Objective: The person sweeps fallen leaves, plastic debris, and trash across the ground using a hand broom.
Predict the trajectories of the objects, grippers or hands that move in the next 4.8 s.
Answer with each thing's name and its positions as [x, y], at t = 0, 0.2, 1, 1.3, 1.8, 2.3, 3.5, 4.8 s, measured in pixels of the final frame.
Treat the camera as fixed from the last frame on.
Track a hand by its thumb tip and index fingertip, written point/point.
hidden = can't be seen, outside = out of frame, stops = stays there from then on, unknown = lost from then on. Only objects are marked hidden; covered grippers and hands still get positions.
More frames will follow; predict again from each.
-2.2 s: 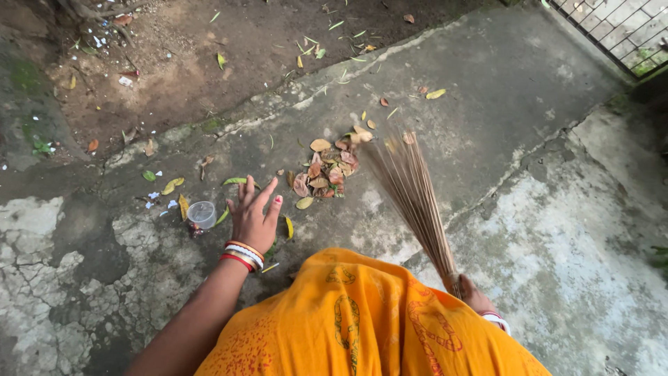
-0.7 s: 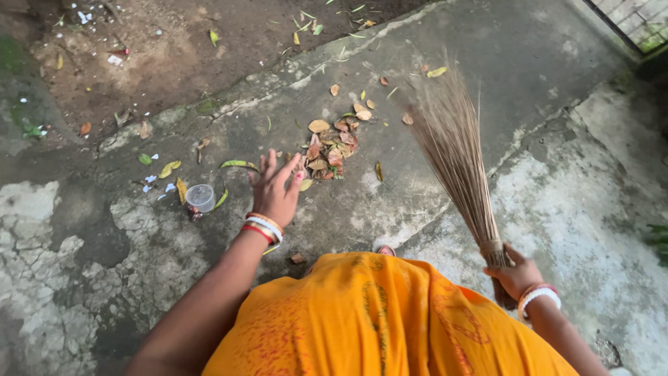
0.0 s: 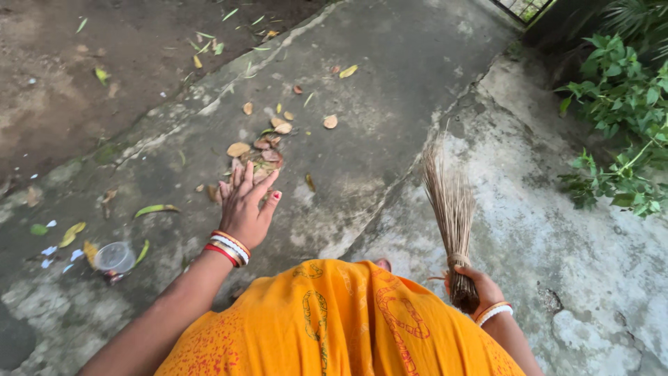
stick hand broom: [454, 230] [483, 221] [523, 146] [521, 102] [527, 70] [587, 59] [496, 51] [436, 53]
left hand: [278, 195]/[276, 170] [341, 167]/[337, 146] [456, 93]/[454, 77] [462, 44]/[462, 31] [468, 4]/outside outside outside [396, 55]/[382, 46]
right hand: [458, 266]/[453, 270] [487, 248]/[481, 255] [535, 175]/[526, 178] [518, 123]/[513, 130] [520, 80]/[515, 86] [568, 57]/[565, 63] [537, 82]/[529, 78] [485, 74]/[474, 64]

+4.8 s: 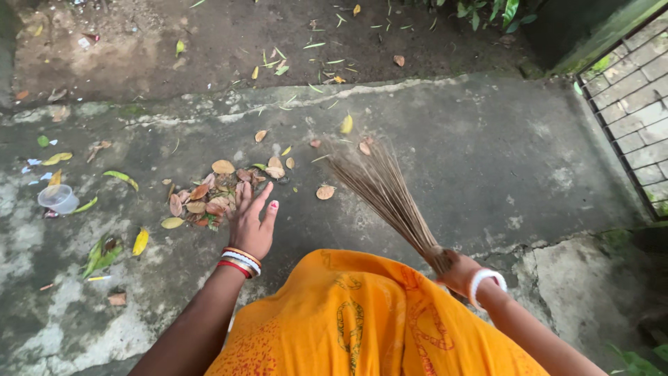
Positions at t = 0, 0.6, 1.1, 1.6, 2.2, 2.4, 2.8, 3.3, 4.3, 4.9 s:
stick hand broom: [402, 214] [437, 209] [551, 204] [541, 196] [460, 156] [504, 149] [482, 186] [407, 158] [356, 157] [370, 189]
left hand: [275, 205]/[271, 184] [292, 189]/[289, 168] [356, 156]/[350, 135] [398, 138]/[390, 119] [404, 144]/[394, 126] [401, 140]/[391, 124] [390, 146]/[379, 130] [340, 152]/[328, 135] [231, 193]/[220, 176] [242, 186]/[231, 169]
right hand: [437, 281]/[443, 256] [456, 275]/[472, 256] [529, 233]/[533, 244] [530, 223]/[536, 225] [502, 212]/[499, 194] [510, 212]/[520, 198] [492, 217]/[493, 217] [461, 210]/[456, 198] [392, 181]/[394, 187] [377, 205]/[380, 215]

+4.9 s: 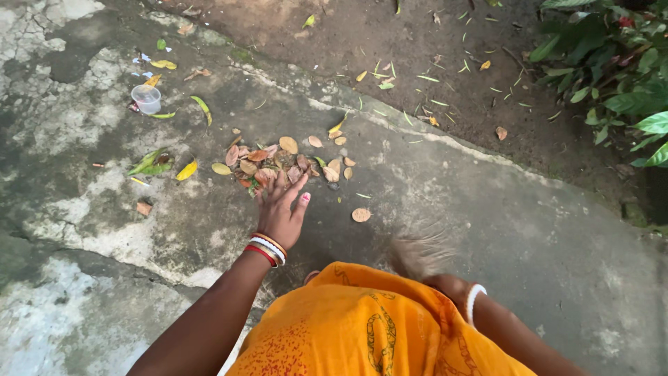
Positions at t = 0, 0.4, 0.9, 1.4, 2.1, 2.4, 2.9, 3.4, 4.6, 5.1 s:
stick hand broom: [420, 261] [397, 215] [454, 225] [498, 240] [580, 216] [585, 207] [583, 155] [586, 139] [552, 126] [475, 90]
left hand: [306, 198]/[305, 175] [296, 195]/[295, 172] [308, 185]/[306, 163] [360, 169]/[359, 146] [465, 170]/[459, 148] [478, 150]/[471, 130] [475, 69]/[474, 54] [483, 22]/[484, 9] [446, 22]/[444, 9] [407, 31]/[404, 20]
right hand: [418, 281]/[416, 292] [428, 249]/[422, 255] [474, 276]/[469, 280] [522, 276]/[513, 283] [615, 243]/[599, 249] [618, 235]/[600, 240] [604, 184]/[588, 191] [574, 168]/[570, 177] [548, 169]/[552, 167] [494, 128]/[492, 126]

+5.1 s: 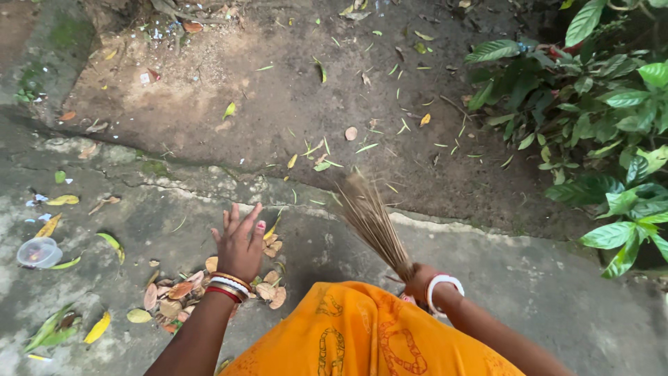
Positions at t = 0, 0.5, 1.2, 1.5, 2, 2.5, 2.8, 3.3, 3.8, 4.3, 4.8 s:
stick hand broom: [381, 235] [431, 243] [357, 228] [431, 236] [385, 239] [459, 263] [423, 300] [370, 220] [392, 251] [358, 197] [460, 206]
left hand: [262, 225]/[259, 205] [268, 222]/[266, 202] [278, 220]/[277, 202] [281, 221]/[280, 204] [281, 227]/[280, 209] [304, 226]/[305, 207] [307, 226]/[308, 207] [293, 222]/[293, 204] [283, 227]/[283, 209] [280, 217]/[280, 199] [307, 201]/[300, 176]
right hand: [407, 290]/[408, 277] [441, 305]/[454, 299] [396, 286]/[400, 270] [450, 296]/[459, 283] [418, 289]/[419, 277] [467, 323]/[474, 326] [431, 335]/[427, 345] [409, 278]/[408, 270] [401, 281]/[410, 291] [393, 260]/[399, 249] [460, 256]/[461, 259]

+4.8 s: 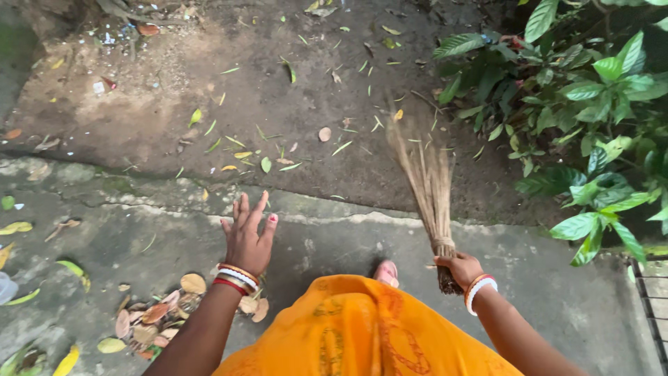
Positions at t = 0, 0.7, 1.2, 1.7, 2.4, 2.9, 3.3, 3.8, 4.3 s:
stick hand broom: [435, 207] [478, 181] [395, 157] [433, 166] [320, 152] [376, 137] [466, 127] [434, 125] [367, 104]
round pinkish-brown leaf: [325, 134] [325, 134] [352, 107] [200, 166] stops
left hand: [276, 219]/[266, 193] [337, 147]/[309, 121] [329, 131]/[306, 108] [271, 116]/[252, 90] [233, 137]/[214, 113] [259, 120]/[245, 97] [277, 100]/[262, 78] [300, 83]/[280, 66] [307, 78]/[287, 61]
right hand: [438, 258]/[439, 260] [459, 198]/[465, 200] [422, 200]/[424, 196] [425, 215]/[437, 212] [362, 199]/[365, 185] [397, 192]/[411, 180] [454, 157]/[457, 166] [426, 148]/[429, 152] [408, 144]/[407, 136]

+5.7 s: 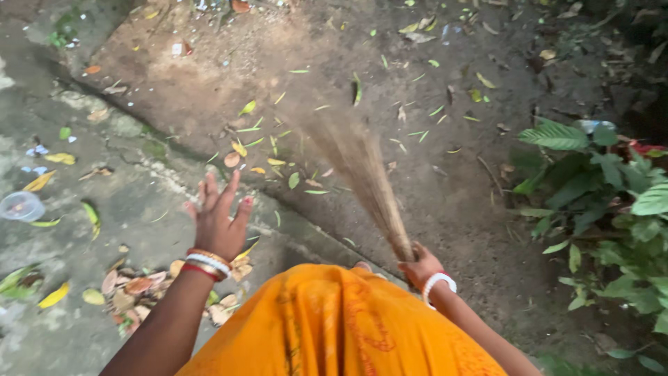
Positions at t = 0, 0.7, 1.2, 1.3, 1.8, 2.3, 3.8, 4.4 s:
stick hand broom: [376, 193] [343, 239] [293, 194] [313, 201] [444, 215] [417, 178] [382, 127] [465, 167]
left hand: [249, 201]/[236, 172] [176, 229]/[164, 201] [180, 218]/[172, 190] [183, 216]/[175, 187] [198, 198]/[188, 170] [245, 161]/[231, 136] [263, 155]/[244, 135] [295, 136]/[281, 113]
right hand: [401, 262]/[410, 245] [340, 276]/[345, 285] [308, 256]/[316, 245] [321, 260]/[332, 246] [419, 246]/[419, 253] [402, 196]/[406, 200] [406, 169]/[405, 156] [438, 224]/[450, 218]

